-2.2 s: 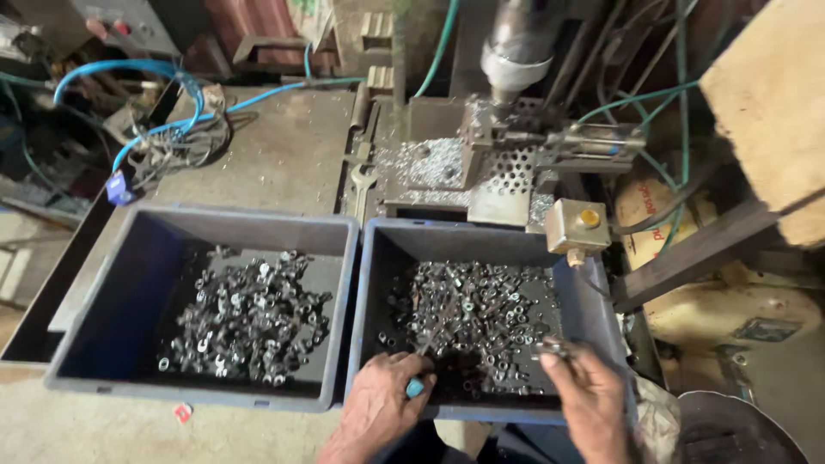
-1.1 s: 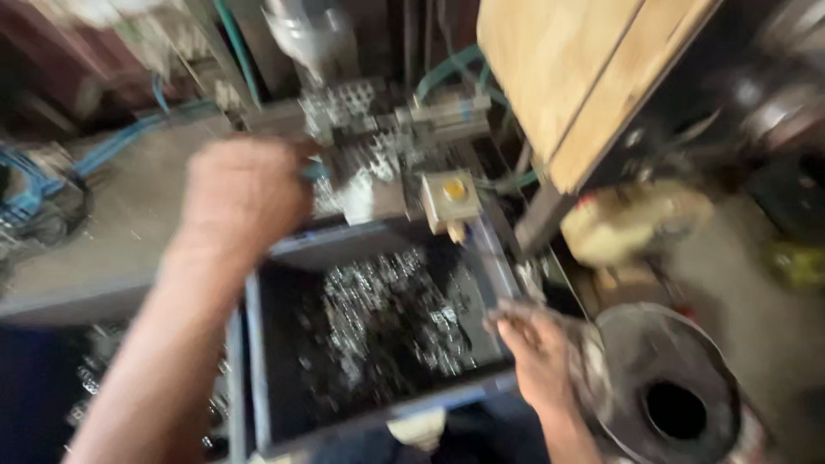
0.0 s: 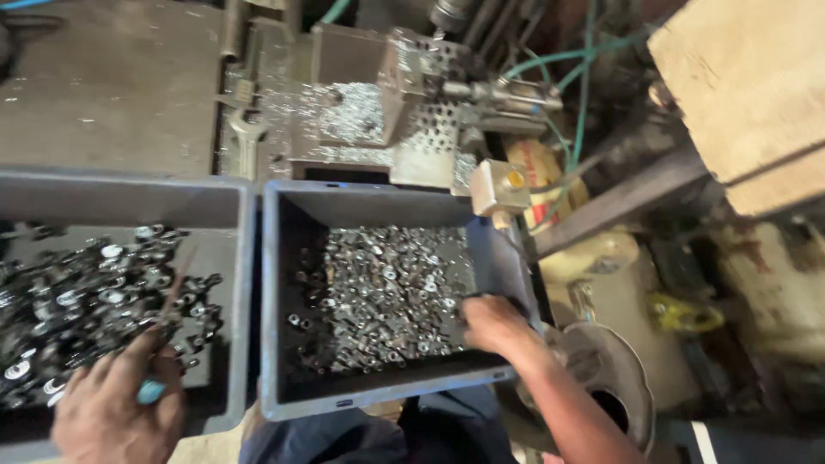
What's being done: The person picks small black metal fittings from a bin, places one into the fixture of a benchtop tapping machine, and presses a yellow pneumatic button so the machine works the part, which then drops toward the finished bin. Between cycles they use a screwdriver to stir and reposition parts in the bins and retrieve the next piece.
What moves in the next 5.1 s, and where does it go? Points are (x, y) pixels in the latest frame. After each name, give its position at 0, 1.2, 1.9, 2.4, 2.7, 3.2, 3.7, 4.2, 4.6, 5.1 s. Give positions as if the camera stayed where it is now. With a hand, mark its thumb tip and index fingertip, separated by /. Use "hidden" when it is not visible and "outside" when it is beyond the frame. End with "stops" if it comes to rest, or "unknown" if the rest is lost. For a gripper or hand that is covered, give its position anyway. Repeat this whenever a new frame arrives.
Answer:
blue-handled screwdriver: (164, 325) (230, 213) (413, 91) (102, 326) (108, 309) (113, 303) (111, 306) (110, 307) (106, 324) (100, 323)
small black metal fitting: (458, 307) (472, 307) (472, 299) (473, 290) (449, 185) (421, 95) (425, 89) stops
left hand: (167, 354)/(156, 335) (228, 232)/(222, 209) (407, 106)/(403, 91) (120, 334)/(108, 305) (121, 340)/(108, 315) (113, 335)/(104, 317) (113, 340)/(100, 320) (124, 350)/(105, 318) (119, 347)/(103, 311) (112, 341)/(97, 318)
right hand: (470, 328)/(473, 319) (455, 323)/(457, 301) (456, 311)/(455, 286) (449, 303)/(453, 283) (444, 182)/(443, 179) (425, 107)/(429, 106) (431, 99)/(435, 98) (500, 181)/(510, 166) (486, 200)/(505, 184) (538, 244)/(475, 226)

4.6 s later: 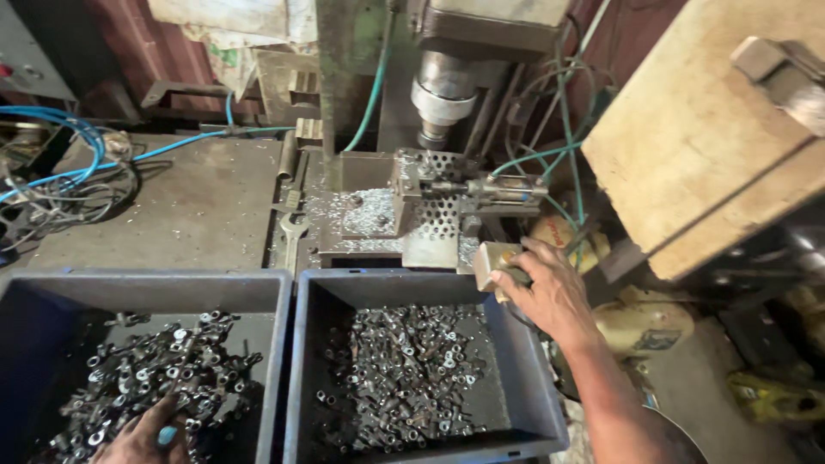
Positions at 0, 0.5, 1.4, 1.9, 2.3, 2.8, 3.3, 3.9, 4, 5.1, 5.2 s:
blue-handled screwdriver: (174, 406) (170, 405) (151, 380) (174, 389) (179, 384) (186, 380) (145, 394) (351, 435) (363, 437) (421, 202) (421, 206)
small black metal fitting: hidden hidden hidden hidden hidden hidden (178, 415) (412, 429) (438, 416) (496, 392) (487, 394)
left hand: (182, 428)/(173, 394) (177, 423)/(168, 400) (155, 411)/(152, 386) (179, 436)/(177, 414) (180, 429)/(183, 408) (185, 424)/(183, 415) (187, 416)/(187, 403) (385, 442)/(386, 432) (387, 447)/(383, 414) (400, 196)/(400, 198) (400, 198)/(396, 202)
right hand: (497, 276)/(514, 261) (548, 315)/(489, 301) (457, 455)/(464, 410) (461, 432)/(468, 401) (463, 425)/(471, 398) (504, 392)/(502, 364) (426, 444)/(425, 402) (413, 446)/(410, 429) (438, 431)/(434, 418) (482, 415)/(488, 376) (473, 411)/(475, 385)

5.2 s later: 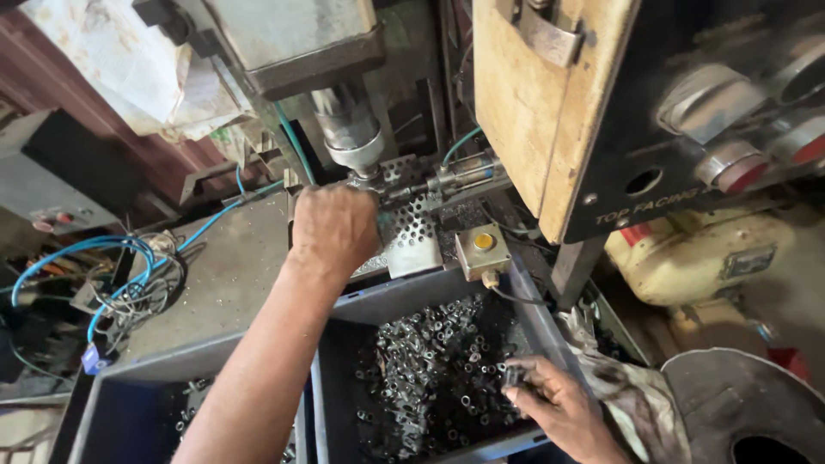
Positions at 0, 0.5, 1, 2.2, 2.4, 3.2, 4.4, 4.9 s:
blue-handled screwdriver: (382, 217) (346, 222) (376, 410) (376, 392) (373, 394) (245, 378) (249, 387) (244, 396)
small black metal fitting: (514, 376) (519, 386) (433, 299) (397, 195) (387, 196) stops
left hand: (357, 217)/(357, 221) (356, 237)/(350, 233) (375, 417)/(374, 397) (377, 405)/(374, 377) (376, 404)/(373, 378) (256, 419)/(252, 390) (259, 425)/(263, 414) (266, 432)/(263, 417)
right hand: (510, 396)/(507, 369) (511, 391)/(511, 381) (458, 301)/(457, 290) (409, 199)/(410, 196) (454, 234)/(459, 217) (511, 403)/(516, 381) (503, 399)/(509, 379) (502, 407)/(509, 385)

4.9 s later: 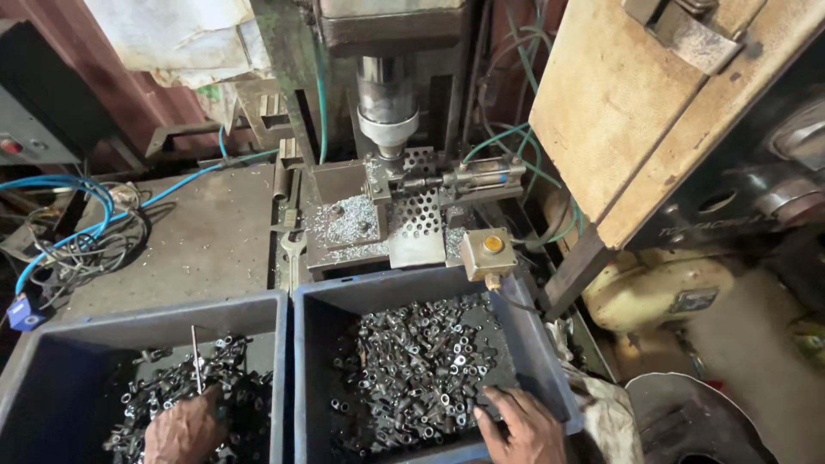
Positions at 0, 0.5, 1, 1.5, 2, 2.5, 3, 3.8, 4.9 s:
blue-handled screwdriver: (198, 374) (196, 369) (175, 383) (380, 397) (372, 385) (344, 280) (399, 196) (338, 376) (384, 400)
small black metal fitting: hidden hidden (222, 406) (418, 435) (447, 415) (520, 363) (515, 362) (519, 346) (415, 191)
left hand: (219, 415)/(217, 398) (214, 411)/(213, 398) (229, 404)/(218, 396) (411, 439)/(412, 415) (372, 461)/(365, 385) (350, 283)/(345, 264) (373, 191)/(369, 200) (349, 379)/(350, 358) (379, 431)/(379, 409)
right hand: (480, 410)/(489, 389) (478, 410)/(486, 389) (456, 423)/(456, 397) (439, 414)/(429, 401) (466, 429)/(457, 393) (523, 371)/(525, 357) (519, 380)/(522, 367) (529, 351)/(527, 341) (430, 190)/(433, 191)

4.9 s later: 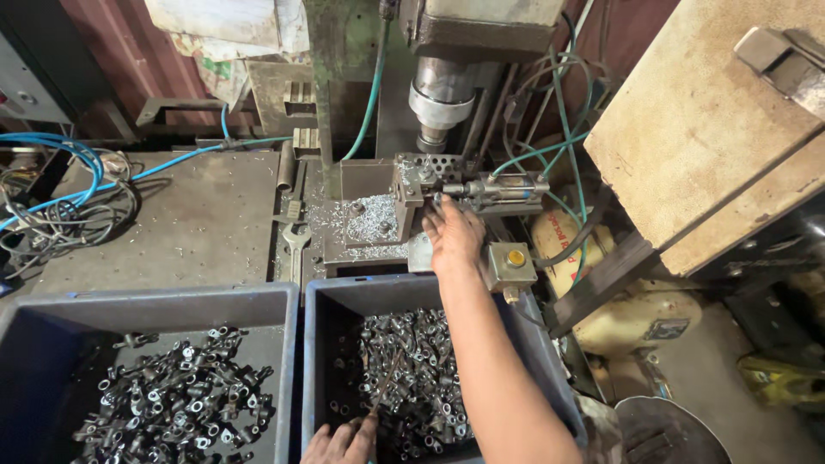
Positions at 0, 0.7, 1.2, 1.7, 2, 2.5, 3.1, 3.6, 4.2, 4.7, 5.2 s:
blue-handled screwdriver: (376, 406) (384, 405) (249, 369) (231, 324) (221, 327) (351, 433) (347, 378) (351, 373) (367, 381) (365, 401) (359, 395)
small black metal fitting: hidden hidden hidden hidden hidden (400, 419) (565, 350) (554, 357) (554, 351) (549, 348) (536, 364)
left hand: (369, 437)/(370, 415) outside/(380, 404) (255, 372)/(260, 343) (225, 365)/(232, 363) (219, 373)/(221, 372) (381, 427)/(368, 402) (371, 416)/(372, 389) (354, 424)/(344, 362) (358, 420)/(360, 378) (363, 411)/(366, 385) (363, 399)/(366, 375)
right hand: (444, 199)/(447, 200) (511, 254)/(519, 245) (537, 344)/(561, 307) (535, 377)/(546, 355) (535, 379)/(546, 359) (438, 432)/(432, 390) (560, 357)/(563, 336) (544, 373)/(552, 355) (557, 368)/(558, 360) (553, 362)/(554, 354) (540, 379)/(541, 370)

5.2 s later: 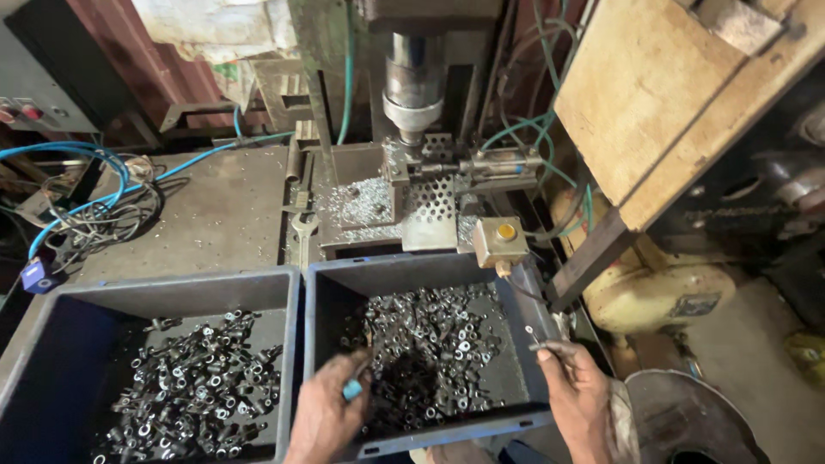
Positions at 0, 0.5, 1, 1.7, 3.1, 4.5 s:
blue-handled screwdriver: (360, 371) (391, 193) (416, 187) (341, 304) (381, 402) (236, 323)
small black metal fitting: (536, 340) (529, 342) (524, 344) (533, 332) (426, 168) (426, 168)
left hand: (363, 375)/(366, 353) (377, 203)/(380, 190) (393, 180)/(387, 188) (360, 309)/(356, 289) (375, 416)/(378, 390) (241, 346)/(240, 331)
right hand: (544, 356)/(546, 347) (533, 358)/(536, 349) (528, 361)/(531, 352) (540, 340)/(539, 333) (497, 249)/(514, 232) (552, 358)/(529, 349)

